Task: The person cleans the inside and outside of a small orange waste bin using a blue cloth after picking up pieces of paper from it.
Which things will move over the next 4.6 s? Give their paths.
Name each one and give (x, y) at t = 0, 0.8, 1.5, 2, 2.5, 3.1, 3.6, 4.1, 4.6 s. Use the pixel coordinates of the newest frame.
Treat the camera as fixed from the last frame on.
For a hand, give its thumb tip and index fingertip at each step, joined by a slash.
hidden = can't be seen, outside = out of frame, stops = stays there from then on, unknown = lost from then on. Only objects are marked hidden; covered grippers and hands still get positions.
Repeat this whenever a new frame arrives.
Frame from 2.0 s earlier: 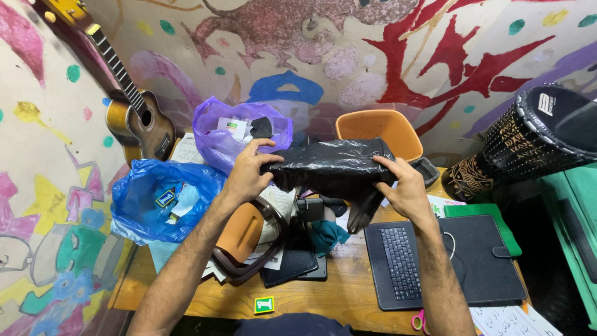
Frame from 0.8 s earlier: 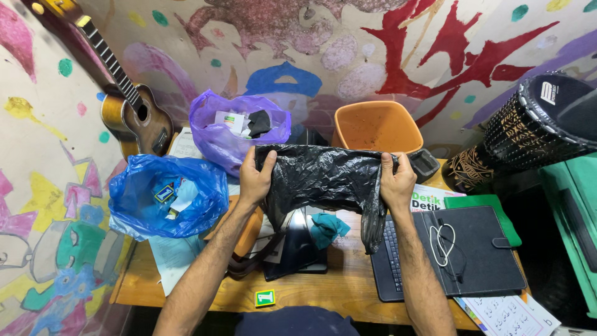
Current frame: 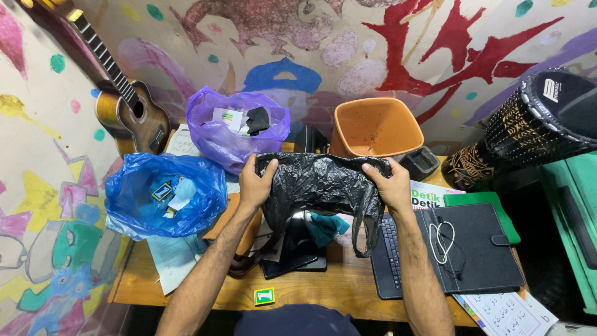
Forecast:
black plastic bag: (320, 185) (316, 219) (320, 223) (324, 224) (323, 208) (321, 217) (328, 215) (318, 218) (325, 217)
left hand: (276, 161)/(270, 158) (272, 189)/(268, 176) (272, 225)/(295, 209) (285, 211)/(293, 203) (288, 190)/(287, 188) (291, 185)/(287, 181) (300, 189)/(300, 184) (313, 202)/(312, 193) (314, 201)/(317, 188)
right hand: (365, 167)/(367, 162) (359, 202)/(364, 195) (371, 236)/(357, 215) (369, 237)/(359, 227) (377, 218)/(374, 212) (352, 240)/(349, 232) (365, 220)/(388, 199) (324, 217)/(329, 197) (342, 202)/(346, 194)

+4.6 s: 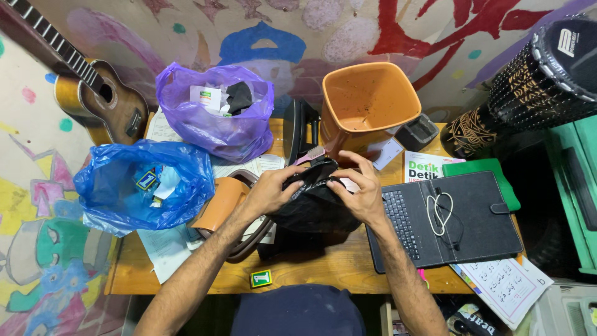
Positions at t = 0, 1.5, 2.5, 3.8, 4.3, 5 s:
black plastic bag: (314, 201) (325, 182) (331, 174) (262, 183) (258, 185) (255, 184)
left hand: (302, 184)/(305, 170) (285, 156)/(288, 154) (315, 169)/(316, 161) (224, 197)/(211, 178) (227, 198)/(219, 177) (226, 200)/(224, 191)
right hand: (332, 185)/(335, 175) (362, 153)/(369, 144) (349, 154)/(359, 146) (307, 162)/(319, 143) (284, 120)/(288, 116) (295, 196)/(296, 183)

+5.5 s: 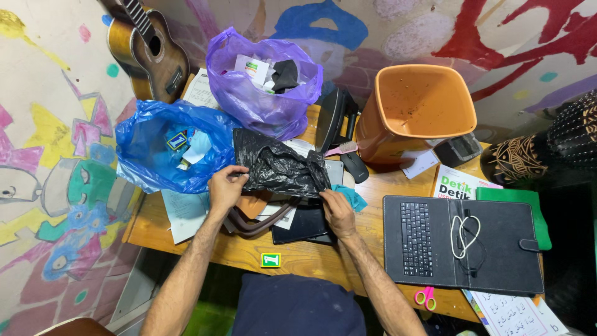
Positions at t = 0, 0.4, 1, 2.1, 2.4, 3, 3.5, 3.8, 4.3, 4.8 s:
black plastic bag: (280, 166) (298, 156) (318, 168) (331, 185) (329, 187) (330, 183) (314, 139) (315, 139) (319, 147) (332, 170)
left hand: (246, 175)/(246, 168) (258, 187)/(255, 154) (267, 146)/(265, 138) (319, 148)/(327, 148) (333, 154)/(335, 149) (339, 163)/(342, 150) (284, 112)/(293, 113) (286, 113)/(296, 113) (278, 117)/(284, 122) (324, 132)/(324, 132)
right hand: (325, 200)/(323, 191) (352, 179)/(353, 168) (383, 155)/(380, 150) (358, 138)/(354, 132) (342, 142)/(340, 136) (341, 138)/(354, 117) (348, 162)/(362, 130) (323, 182)/(334, 140) (363, 177)/(353, 152) (350, 183)/(359, 139)

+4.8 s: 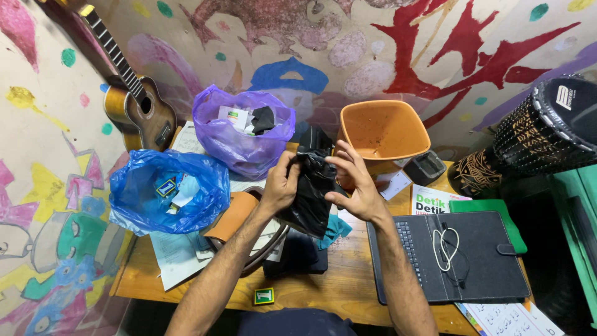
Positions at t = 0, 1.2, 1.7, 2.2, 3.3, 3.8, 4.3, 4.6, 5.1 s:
black plastic bag: (311, 193) (312, 187) (318, 210) (310, 215) (331, 166) (326, 171) (333, 175) (332, 167) (335, 188)
left hand: (300, 161)/(300, 161) (290, 154)/(291, 161) (325, 180)/(302, 135) (322, 159)/(307, 162) (302, 170)/(285, 151) (316, 179)/(294, 142) (321, 202)/(327, 165) (309, 190)/(322, 167) (310, 186)/(311, 172)
right hand: (325, 199)/(329, 162) (333, 172)/(325, 173) (330, 181)/(329, 180) (316, 217)/(323, 189) (351, 182)/(349, 177) (348, 189)/(359, 166) (344, 203)/(345, 177) (346, 196)/(344, 172) (353, 182)/(355, 179)

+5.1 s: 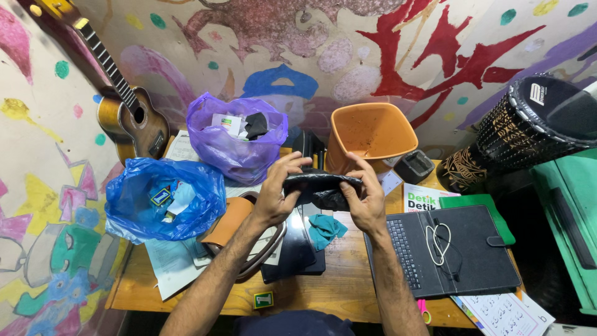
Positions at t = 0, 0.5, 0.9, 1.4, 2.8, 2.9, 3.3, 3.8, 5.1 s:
black plastic bag: (324, 189) (322, 190) (321, 193) (325, 197) (339, 208) (340, 211) (338, 213) (331, 199) (322, 204)
left hand: (299, 188)/(300, 173) (305, 179)/(301, 171) (304, 182)/(302, 173) (310, 202)/(321, 183) (322, 224)/(336, 218) (318, 225)/(331, 218) (315, 223)/(328, 214) (344, 188)/(332, 176) (334, 173)/(326, 184)
right hand: (341, 181)/(342, 179) (343, 176)/(350, 175) (336, 202)/(334, 183) (344, 195)/(334, 188) (334, 228)/(336, 220) (333, 230)/(334, 223) (331, 232)/(336, 231) (324, 215)/(329, 215) (319, 220)/(319, 220)

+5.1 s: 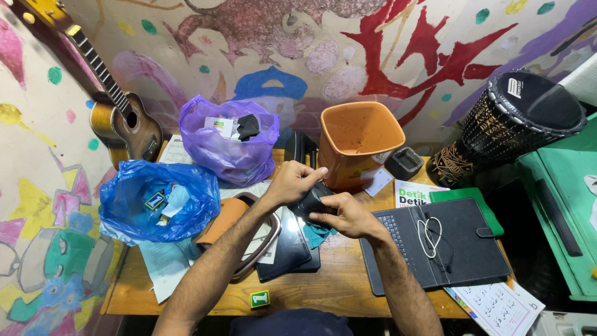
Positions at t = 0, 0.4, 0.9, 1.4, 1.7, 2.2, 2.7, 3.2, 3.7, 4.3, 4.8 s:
black plastic bag: (313, 203) (317, 191) (315, 189) (324, 187) (321, 188) (326, 184) (325, 202) (301, 206) (282, 212) (314, 224) (327, 249)
left hand: (324, 171)/(317, 183) (310, 158)/(312, 156) (322, 206)/(324, 174) (320, 196)/(323, 175) (320, 195)/(323, 177) (316, 188)/(318, 177) (327, 205)/(326, 196) (310, 204)/(297, 212) (287, 203)/(280, 213) (321, 212)/(313, 218) (340, 238)/(333, 241)
right hand: (311, 218)/(311, 219) (317, 205)/(312, 203) (321, 211)/(314, 207) (323, 200)/(320, 195) (316, 204)/(317, 199) (329, 187)/(343, 168) (344, 182)/(333, 195) (319, 189)/(310, 201) (294, 186)/(287, 201) (327, 202)/(318, 208) (346, 236)/(340, 236)

